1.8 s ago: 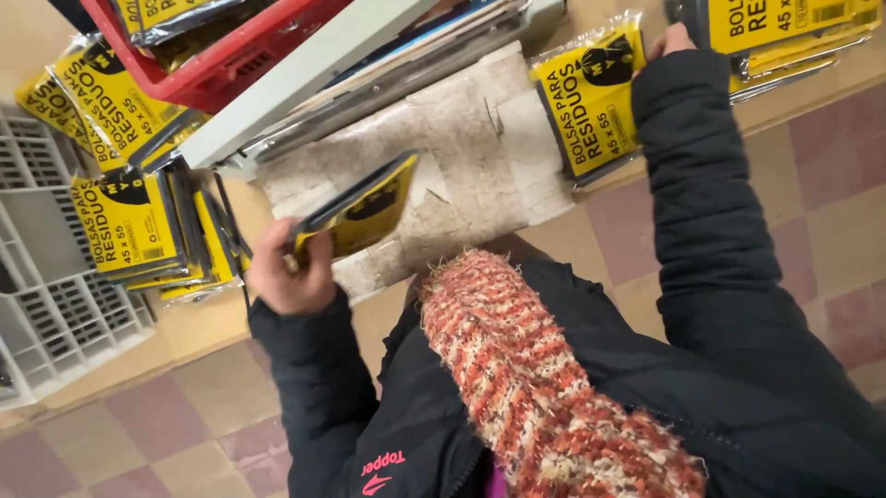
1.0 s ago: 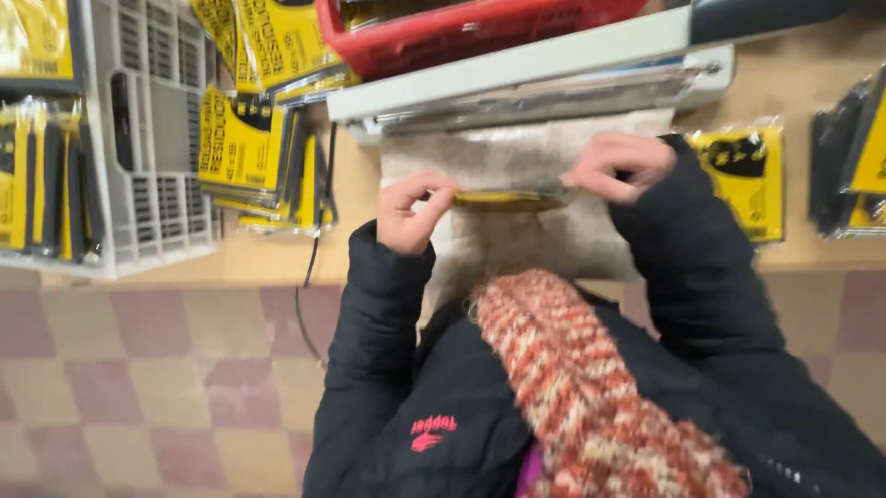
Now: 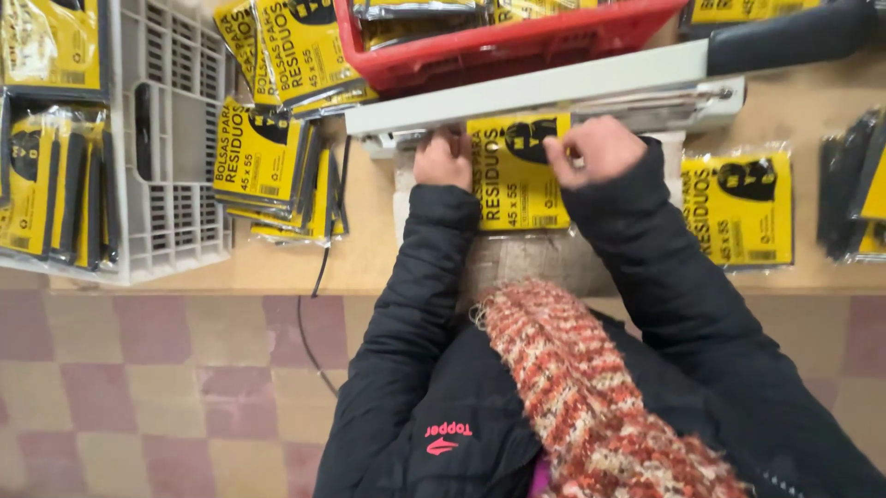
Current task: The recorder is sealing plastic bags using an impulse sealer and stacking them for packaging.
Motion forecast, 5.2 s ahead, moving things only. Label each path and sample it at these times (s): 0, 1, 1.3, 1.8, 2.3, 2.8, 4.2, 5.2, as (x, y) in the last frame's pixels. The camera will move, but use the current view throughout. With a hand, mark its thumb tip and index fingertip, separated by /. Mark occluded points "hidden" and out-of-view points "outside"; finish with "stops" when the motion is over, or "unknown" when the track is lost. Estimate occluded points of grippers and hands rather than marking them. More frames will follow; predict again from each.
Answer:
yellow garbage bag packet: (519, 173) (522, 175) (522, 175) (522, 175) (526, 169) (666, 195) (767, 194) (767, 194)
yellow garbage bag packet: (256, 152) (250, 145) (262, 153) (243, 151) (252, 235) (460, 234) (519, 167) (529, 175)
gray impulse sealer with lever arm: (554, 83) (530, 108) (530, 103) (546, 97) (572, 70) (572, 70) (567, 81) (545, 104)
left hand: (466, 132)/(455, 135) (251, 144)/(217, 141) (259, 142)/(206, 138) (222, 140)/(199, 127) (215, 248)/(205, 244) (398, 243)/(387, 230) (470, 129)/(459, 135) (279, 157)/(235, 159)
right hand: (557, 130)/(574, 137) (536, 98)/(567, 82) (541, 95)/(568, 81) (544, 91)/(569, 76) (543, 180)/(565, 160) (696, 179)/(712, 149) (562, 96)/(585, 95) (552, 97)/(580, 82)

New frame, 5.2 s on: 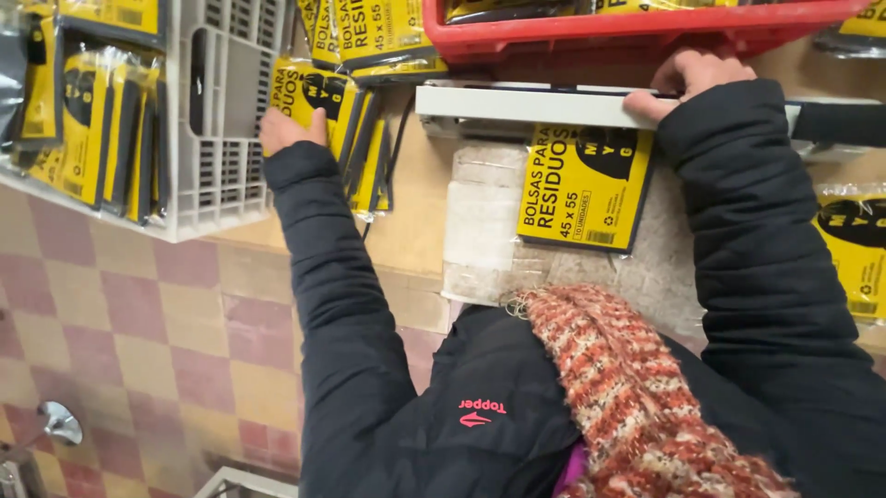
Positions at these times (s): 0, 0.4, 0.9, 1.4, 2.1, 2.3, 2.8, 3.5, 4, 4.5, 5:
yellow garbage bag packet: (584, 187) (584, 187) (584, 187) (580, 168) (838, 229) stops
yellow garbage bag packet: (312, 104) (316, 111) (295, 130) (328, 207) (592, 230) (574, 204) (580, 168) (588, 165) stops
yellow garbage bag packet: hidden hidden hidden (316, 104) (316, 104) (316, 104) (316, 104) (316, 104) (312, 83) (315, 103) (287, 169)
gray impulse sealer with lever arm: (623, 108) (634, 107) (644, 109) (655, 89) (655, 89) (655, 89) (655, 89) (628, 92) (621, 85) (630, 90) (638, 109)
left hand: (323, 112)/(277, 108) (314, 117)/(279, 109) (271, 129)/(246, 115) (296, 226)/(280, 209) (544, 220)/(546, 198) (521, 171)/(530, 166) (531, 126)/(522, 125) (516, 120)/(505, 124) (320, 87)/(263, 73) (301, 93)/(284, 81) (267, 172)/(239, 148)
right hand: (632, 101)/(666, 89) (634, 95)/(665, 78) (656, 90)/(675, 76) (610, 157)/(649, 135) (691, 220)/(720, 184) (639, 168)/(634, 158) (649, 119)/(664, 126) (628, 85)/(662, 72) (634, 84)/(666, 67) (632, 82)/(665, 66) (647, 83)/(661, 66)

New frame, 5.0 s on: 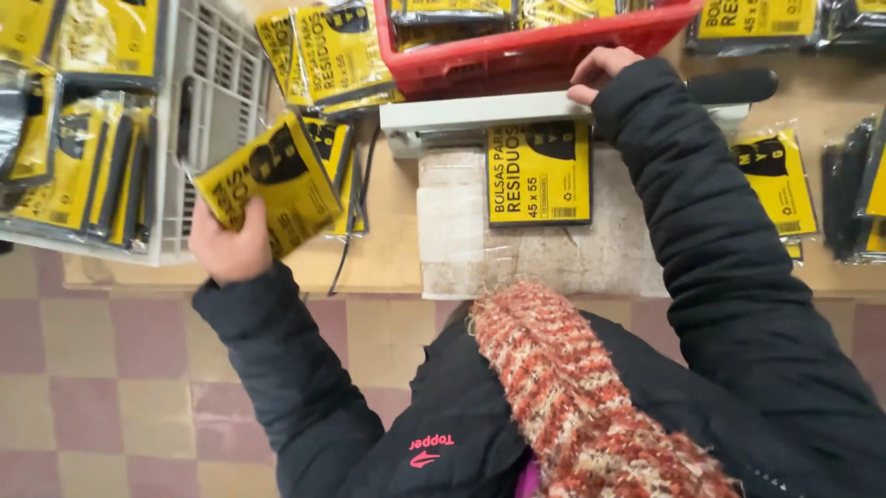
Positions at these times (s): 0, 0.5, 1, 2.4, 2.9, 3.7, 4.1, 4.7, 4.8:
yellow garbage bag packet: (540, 172) (541, 180) (737, 190) (771, 160) (771, 160) (771, 160) (771, 160) (771, 160) hidden
yellow garbage bag packet: (270, 187) (353, 223) (524, 213) (545, 162) (547, 163) (547, 163) (547, 163) (609, 162) (704, 185)
yellow garbage bag packet: hidden (307, 156) (307, 156) (307, 156) (310, 148) (316, 157) (300, 153) (402, 178) (464, 188)
gray impulse sealer with lever arm: (565, 107) (596, 96) (596, 96) (568, 90) (559, 94) (572, 83) (573, 63) stops
left hand: (252, 196)/(227, 177) (320, 236)/(310, 223) (481, 212)/(477, 199) (492, 134)/(482, 136) (301, 144)/(268, 134) (310, 146)/(266, 139) (283, 145)/(260, 139) (362, 192)/(356, 186) (419, 190)/(418, 183)
right hand: (573, 92)/(581, 78) (568, 165)/(594, 139) (730, 184)/(789, 161) (553, 89)/(581, 77) (558, 98)/(582, 87) (559, 92)/(581, 80) (579, 90)/(590, 82) (660, 162)/(687, 140) (738, 181)/(767, 158)

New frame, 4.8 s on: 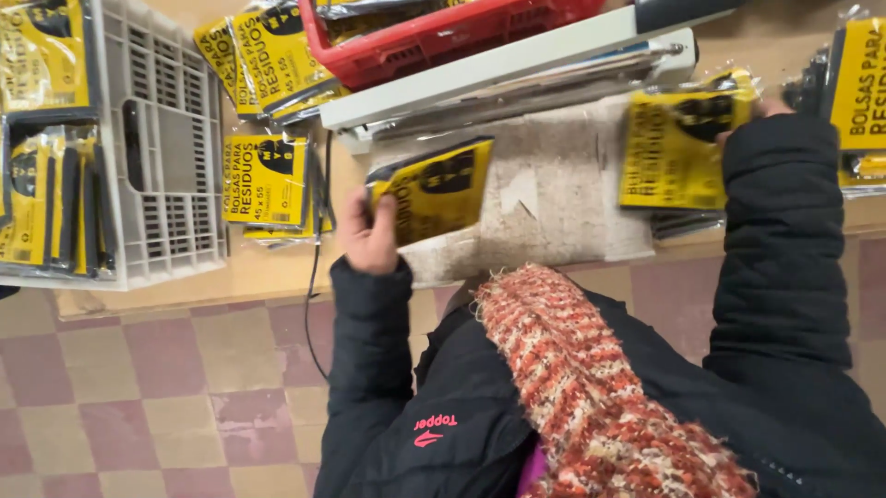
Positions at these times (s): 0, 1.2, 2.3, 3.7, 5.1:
yellow garbage bag packet: (685, 149) (726, 122) (726, 122) (726, 122) hidden
yellow garbage bag packet: (429, 191) (494, 140) (502, 148) (519, 158) (682, 169)
gray impulse sealer with lever arm: (509, 58) (509, 58) (526, 76) (515, 54) (515, 54)
left hand: (387, 197)/(385, 192) (441, 113)/(429, 121) (455, 149)/(441, 163) (490, 167)/(458, 135) (689, 188)/(667, 144)
right hand: (721, 141)/(748, 112) (537, 82)/(547, 81) (517, 82)/(540, 63) (554, 134)/(571, 107) (661, 179)/(672, 165)

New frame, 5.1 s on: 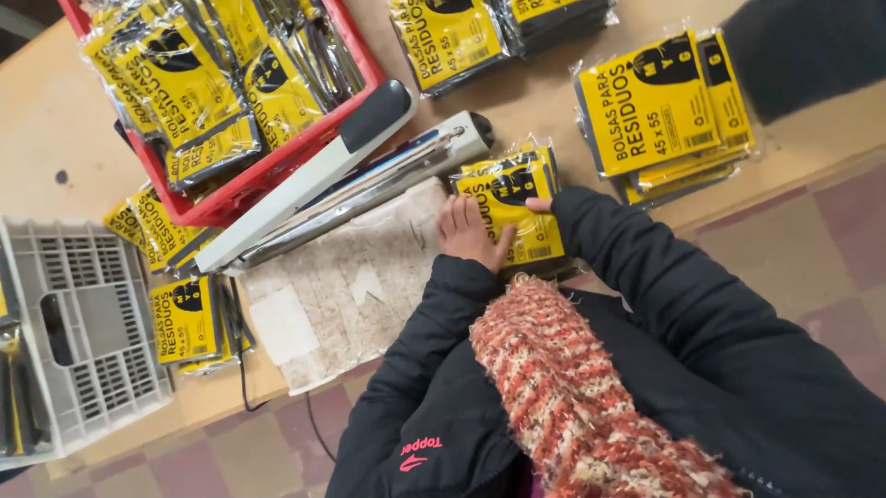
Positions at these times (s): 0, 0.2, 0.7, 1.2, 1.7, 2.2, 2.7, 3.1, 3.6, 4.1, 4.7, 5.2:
stack of yellow garbage bag packets: hidden (518, 202) (548, 231) (515, 190) (515, 210) (522, 224) (372, 258) (329, 284) (378, 297) (353, 291) (320, 288) (304, 282)
left hand: (512, 226)/(473, 197) (512, 220)/(482, 196) (487, 216)/(463, 191) (440, 145)/(479, 153) (462, 140)/(506, 152) (471, 197)/(484, 145) (338, 355)/(301, 274) (286, 327)/(259, 254) (354, 301)/(366, 249) (301, 346)/(302, 285) (280, 360)/(228, 276) (224, 327)/(258, 248)
right hand: (527, 210)/(541, 191) (530, 208)/(530, 203) (564, 258)/(557, 225) (555, 219)/(530, 210) (570, 201)/(533, 194) (542, 231)/(517, 203) (422, 258)/(414, 236) (376, 309)/(360, 276) (394, 297)/(375, 251) (396, 289)/(370, 263) (388, 299)/(341, 249) (354, 310)/(312, 262)

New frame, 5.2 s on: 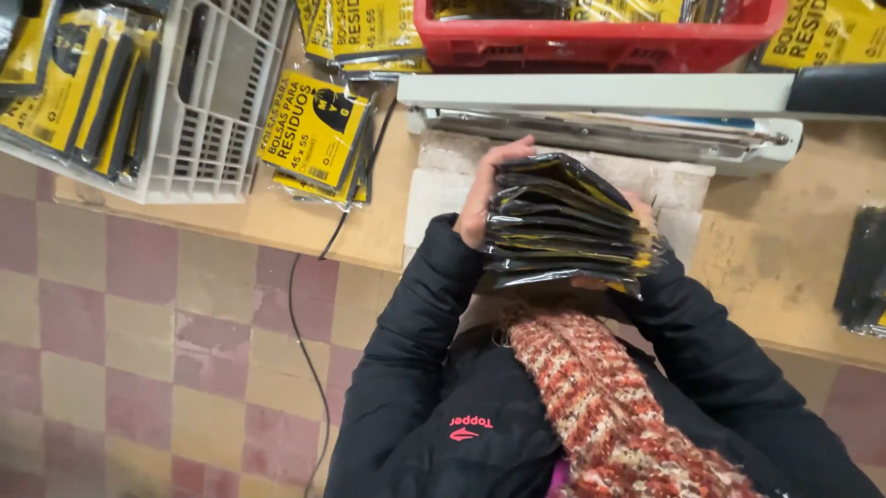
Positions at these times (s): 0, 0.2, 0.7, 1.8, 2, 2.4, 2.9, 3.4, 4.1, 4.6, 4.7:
stack of yellow garbage bag packets: (565, 224) (569, 229) (576, 194) (633, 245) (637, 243) (593, 203) (573, 245) (616, 211) (647, 249) (660, 228) (657, 224)
left hand: (474, 220)/(526, 154) (485, 207)/(532, 152) (508, 156)/(526, 151) (526, 231)/(518, 180) (542, 236)/(530, 191) (537, 294)/(504, 167) (534, 303)/(515, 185) (566, 249)/(555, 177) (557, 220)/(570, 185) (562, 218)/(579, 184) (579, 222)/(582, 187)
right hand: (573, 277)/(574, 207) (578, 228)/(574, 195) (571, 216)/(564, 177) (605, 227)/(595, 194) (591, 226)/(584, 187) (581, 229)/(577, 186) (588, 302)/(577, 249) (614, 240)/(610, 199) (637, 172)/(624, 120) (679, 209)/(665, 165) (682, 216)/(668, 173)

